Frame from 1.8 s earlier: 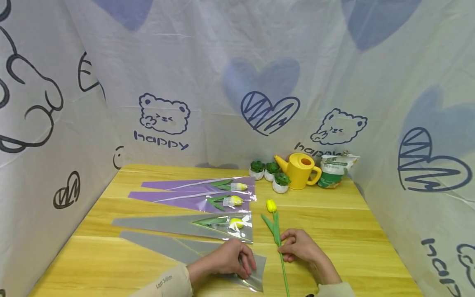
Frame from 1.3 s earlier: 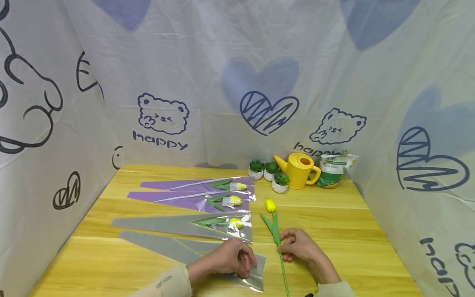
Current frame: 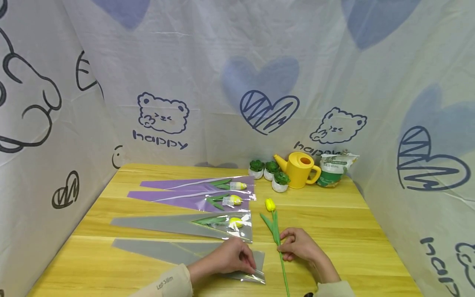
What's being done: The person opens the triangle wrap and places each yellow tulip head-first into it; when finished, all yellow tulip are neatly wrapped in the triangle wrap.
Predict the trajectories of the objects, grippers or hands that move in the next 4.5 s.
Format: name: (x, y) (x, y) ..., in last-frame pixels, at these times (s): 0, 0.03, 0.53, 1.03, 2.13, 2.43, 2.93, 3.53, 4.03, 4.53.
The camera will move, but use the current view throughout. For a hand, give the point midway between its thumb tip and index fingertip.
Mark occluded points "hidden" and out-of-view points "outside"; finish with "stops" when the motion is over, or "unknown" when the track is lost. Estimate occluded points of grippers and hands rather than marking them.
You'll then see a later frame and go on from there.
yellow tulip with green stem: (278, 243) (278, 243) (278, 243) (278, 243) (280, 242) (280, 241) (281, 239) (287, 228) (301, 214) (310, 211)
left hand: (253, 264) (253, 264) (251, 265) (252, 262) (251, 258) (252, 258) (251, 258) (251, 255) (251, 251) (250, 249)

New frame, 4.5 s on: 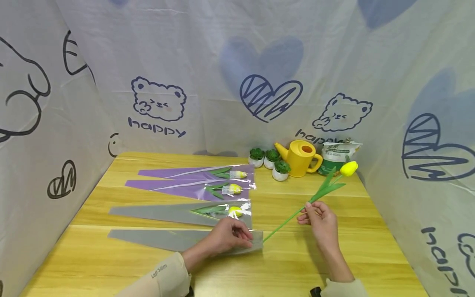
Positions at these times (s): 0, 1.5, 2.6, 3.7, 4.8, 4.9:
yellow tulip with green stem: (310, 201) (314, 204) (283, 213) (265, 220) (268, 222) (268, 223)
gray triangular flower wrap: (191, 241) (188, 238) (189, 238) (186, 248) stops
left hand: (250, 239) (245, 231) stops
right hand: (301, 202) (305, 202) (275, 212) (261, 217) (272, 208) (271, 211)

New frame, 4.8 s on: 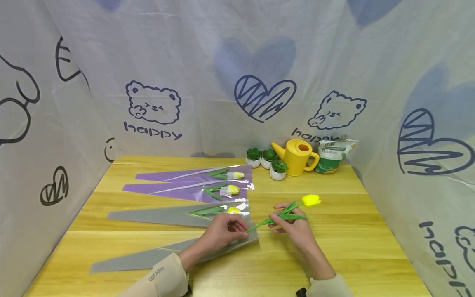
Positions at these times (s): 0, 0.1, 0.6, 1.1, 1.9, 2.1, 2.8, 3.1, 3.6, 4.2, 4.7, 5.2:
yellow tulip with green stem: (266, 222) (266, 222) (262, 225) (264, 224) (263, 224) (263, 224) (262, 223) (262, 224) (261, 226) (258, 226) (254, 228) (250, 229)
gray triangular flower wrap: (183, 250) (183, 249) (184, 249) (185, 249) (184, 250) (184, 251) (182, 249) (182, 248) (182, 241) (186, 237) (188, 240) (190, 241)
left hand: (246, 230) (246, 230) (247, 230) (248, 229) (248, 229) (248, 229) (246, 227) (246, 227) (244, 228) (246, 224) (249, 223) (253, 223)
right hand: (269, 208) (268, 211) (263, 215) (270, 207) (269, 207) (269, 207) (287, 204) (291, 202) (288, 215) (284, 216) (270, 218) (259, 220)

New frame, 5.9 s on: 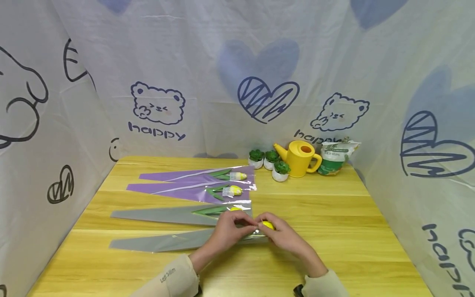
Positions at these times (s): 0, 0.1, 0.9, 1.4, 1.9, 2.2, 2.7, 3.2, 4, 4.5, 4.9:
yellow tulip with green stem: (249, 232) (248, 232) (252, 229) (249, 230) (242, 228) (241, 230) (239, 233) (242, 233) (241, 233) stops
left hand: (255, 223) (254, 222) (253, 222) (256, 222) (257, 224) (253, 223) (236, 227) (240, 227) (238, 227) stops
right hand: (253, 220) (256, 218) (266, 221) (258, 223) (254, 224) (254, 224) (253, 223) (250, 224) (258, 217) (258, 220) (257, 221)

